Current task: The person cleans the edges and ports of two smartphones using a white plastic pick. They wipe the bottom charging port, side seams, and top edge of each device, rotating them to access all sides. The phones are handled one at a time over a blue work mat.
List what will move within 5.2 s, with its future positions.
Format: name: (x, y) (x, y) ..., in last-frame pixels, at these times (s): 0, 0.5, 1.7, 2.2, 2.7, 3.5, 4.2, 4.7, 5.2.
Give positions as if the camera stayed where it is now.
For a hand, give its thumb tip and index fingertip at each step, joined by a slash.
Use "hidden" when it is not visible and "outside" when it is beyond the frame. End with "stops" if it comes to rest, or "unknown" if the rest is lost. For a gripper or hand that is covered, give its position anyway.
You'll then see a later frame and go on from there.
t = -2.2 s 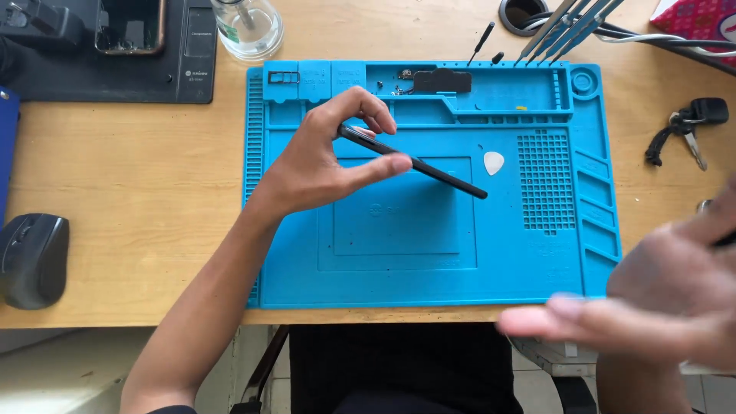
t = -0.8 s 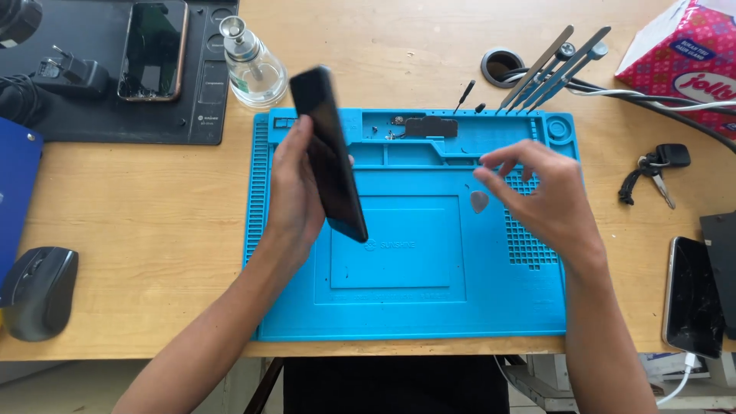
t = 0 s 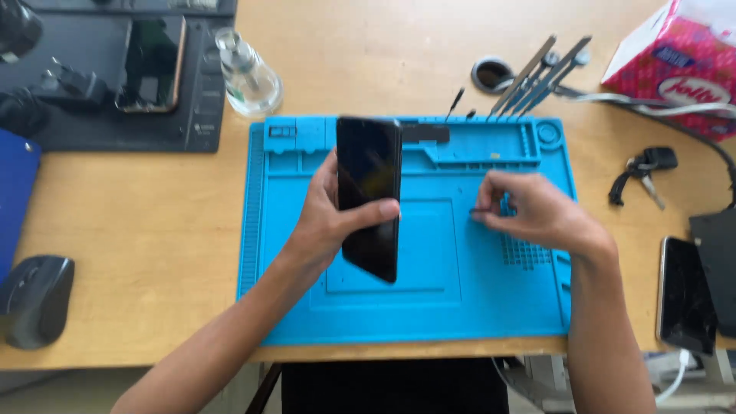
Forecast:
black smartphone: (369, 195) (386, 215) (381, 240) (385, 234) (392, 230) (389, 233) (398, 231) (400, 214) (308, 177)
white plastic pick: (475, 215) (453, 189) (436, 225) (433, 219) (436, 217) (426, 223) (418, 233) (417, 219) hidden
left hand: (394, 211)/(377, 160) (407, 228)/(419, 172) (363, 269)/(420, 210) (373, 256)/(425, 209) (380, 248)/(428, 205) (358, 223)/(429, 205) (368, 223)/(433, 205) (379, 236)/(431, 188) (225, 148)/(280, 101)
right hand: (473, 223)/(481, 214) (460, 194)/(464, 187) (454, 226)/(447, 225) (449, 218)/(443, 219) (446, 210)/(443, 215) (439, 214)/(436, 219) (434, 225)/(431, 231) (436, 213)/(433, 215) (412, 198)/(381, 182)

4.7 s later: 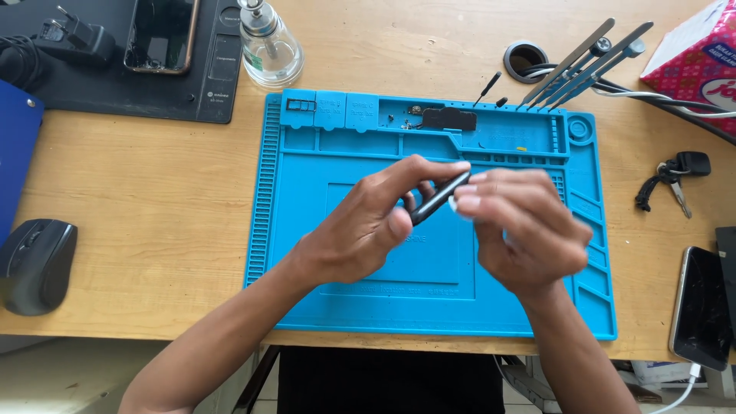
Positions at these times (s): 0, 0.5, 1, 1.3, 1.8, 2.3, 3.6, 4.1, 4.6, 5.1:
black smartphone: (435, 198) (332, 150) (415, 194) (430, 229) (426, 243) (429, 249) (412, 263) (404, 224) (409, 250) (404, 249)
white plastic pick: (453, 205) hidden hidden hidden (505, 281) (499, 282) (511, 289) (486, 287) (479, 278) (478, 278)
left hand: (416, 220)/(467, 172) (246, 112)/(306, 63) (297, 110)/(380, 112) (442, 225)/(468, 161) (455, 266)/(490, 224) (462, 289)/(491, 241) (417, 239)/(459, 230) (442, 247)/(437, 216) (427, 244)/(433, 232) (426, 245)/(433, 235)
right hand: (470, 199)/(466, 202) (440, 181)/(407, 162) (501, 176)/(476, 181) (464, 217)/(452, 194) (505, 278)/(524, 282) (511, 288)/(518, 287) (515, 292)/(527, 291) (481, 290)/(503, 290) (479, 281)/(493, 276) (480, 284)/(494, 284)

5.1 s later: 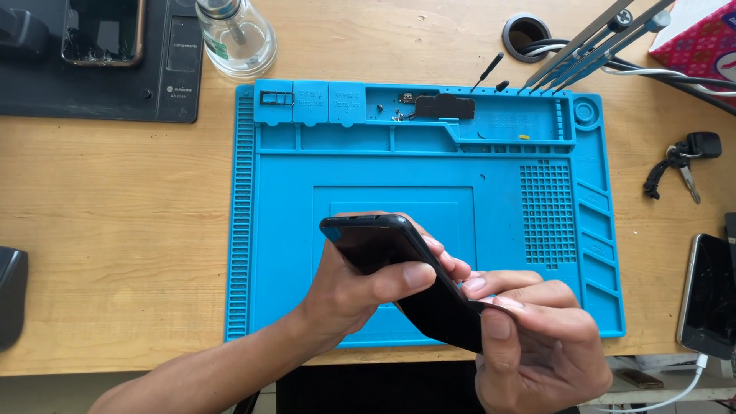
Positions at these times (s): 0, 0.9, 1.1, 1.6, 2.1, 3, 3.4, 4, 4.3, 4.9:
black smartphone: (405, 276) (402, 238) (412, 238) (411, 241) (417, 248) (475, 218) (456, 247) (442, 279) stops
white plastic pick: (491, 306) (470, 259) (473, 260) (473, 260) (482, 257) (528, 241) (524, 268) (515, 322) (519, 322) (518, 308)
left hand: (430, 272)/(437, 257) (451, 238)/(440, 234) (476, 271)/(447, 234) (475, 274)/(459, 235) (465, 252)/(461, 233) (476, 272)/(465, 206) (471, 271)/(452, 231) (463, 284)/(454, 220) (477, 305)/(455, 223) (477, 300)/(442, 236)
right hand: (494, 313)/(510, 313) (459, 261)/(472, 266) (461, 262)/(472, 263) (464, 265)/(474, 275) (486, 262)/(497, 261) (530, 247)/(522, 246) (602, 304)/(609, 301) (507, 321)/(527, 325) (513, 323)/(529, 321) (513, 308)/(534, 309)

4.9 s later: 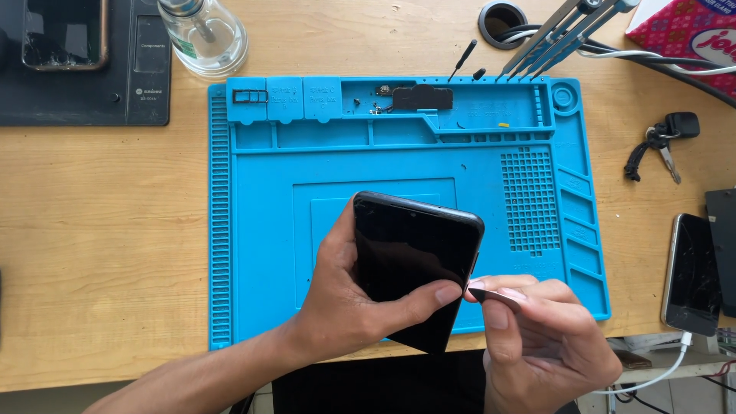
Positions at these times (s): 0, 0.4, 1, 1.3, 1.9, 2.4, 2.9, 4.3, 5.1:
black smartphone: (414, 270) (414, 269) (415, 272) (412, 273) (385, 251) (401, 256) (470, 172) (317, 191) (329, 199)
white plastic pick: (492, 298) (491, 299) (485, 332) (486, 284) (422, 238) stops
left hand: (452, 292)/(416, 229) (452, 294)/(417, 229) (455, 327)/(407, 242) (443, 339)/(420, 251) (435, 259)/(401, 201) (446, 266)/(411, 209) (432, 237)/(416, 207) (273, 136)/(348, 117) (319, 156)/(367, 123)
right hand: (491, 298)/(512, 298) (488, 300)/(511, 304) (474, 335)/(500, 337) (495, 282)/(492, 279) (444, 320)/(434, 304) (434, 312)/(438, 309) (450, 255)/(447, 229) (435, 245)/(429, 229) (428, 108)/(430, 79)

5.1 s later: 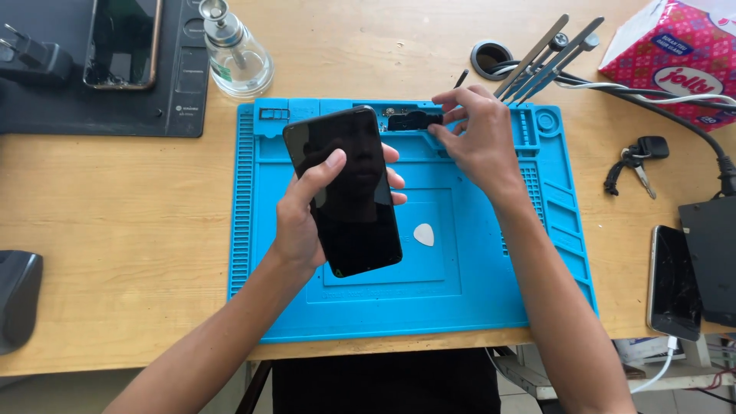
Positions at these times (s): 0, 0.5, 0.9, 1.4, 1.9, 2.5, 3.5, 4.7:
black smartphone: (345, 192) (359, 193) (407, 234) (419, 270) (419, 277) (417, 272) (420, 302) (418, 308)
flat black metal pry tool: (415, 121) (484, 155) (499, 224) (492, 264) (484, 261) (480, 269) (483, 302) (426, 315)
left hand: (340, 153)/(378, 132) (369, 163)/(391, 130) (429, 246)/(447, 211) (456, 317)/(472, 248) (455, 315)/(473, 257) (458, 339)/(466, 246) (466, 341)/(471, 286) (448, 354)/(473, 290)
right hand: (429, 127)/(431, 102) (471, 165)/(493, 157) (485, 245)/(490, 227) (489, 291)/(490, 280) (497, 297)/(487, 279) (508, 325)/(464, 288) (523, 368)/(471, 319) (479, 364)/(446, 327)

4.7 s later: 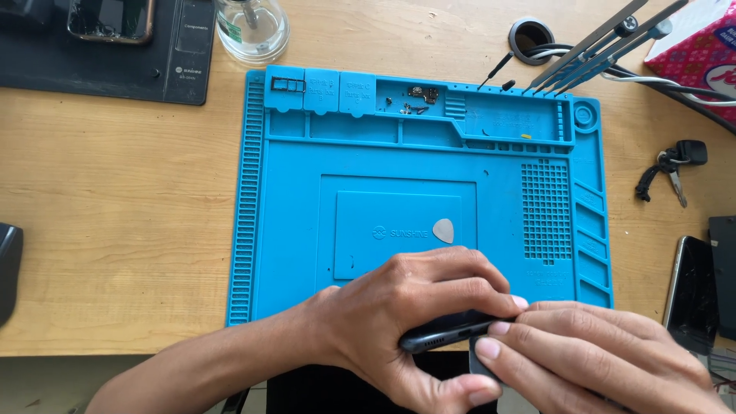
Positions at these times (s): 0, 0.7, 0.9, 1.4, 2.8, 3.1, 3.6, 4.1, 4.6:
black smartphone: (454, 331) (461, 337) (462, 337) (468, 238) (455, 170) (388, 195) (400, 230) (406, 240) (392, 255)
flat black metal pry tool: (489, 362) (553, 369) (649, 286) (498, 191) hidden (503, 190) stops
left hand: (489, 388)/(521, 317) (488, 412)/(517, 319) (489, 376)/(518, 317) (464, 258)/(495, 216) (422, 174)/(404, 120) (381, 142)/(396, 118) (418, 214)/(423, 147) (421, 241)/(436, 166) (386, 300)/(437, 165)
right hand: (521, 399)/(482, 351) (523, 396)/(494, 361) (568, 268)/(568, 235) (486, 207)/(483, 176) (463, 246)/(446, 221) (444, 248)/(444, 247) (442, 245)/(446, 247) (450, 253)/(449, 253) (448, 255)/(446, 256)

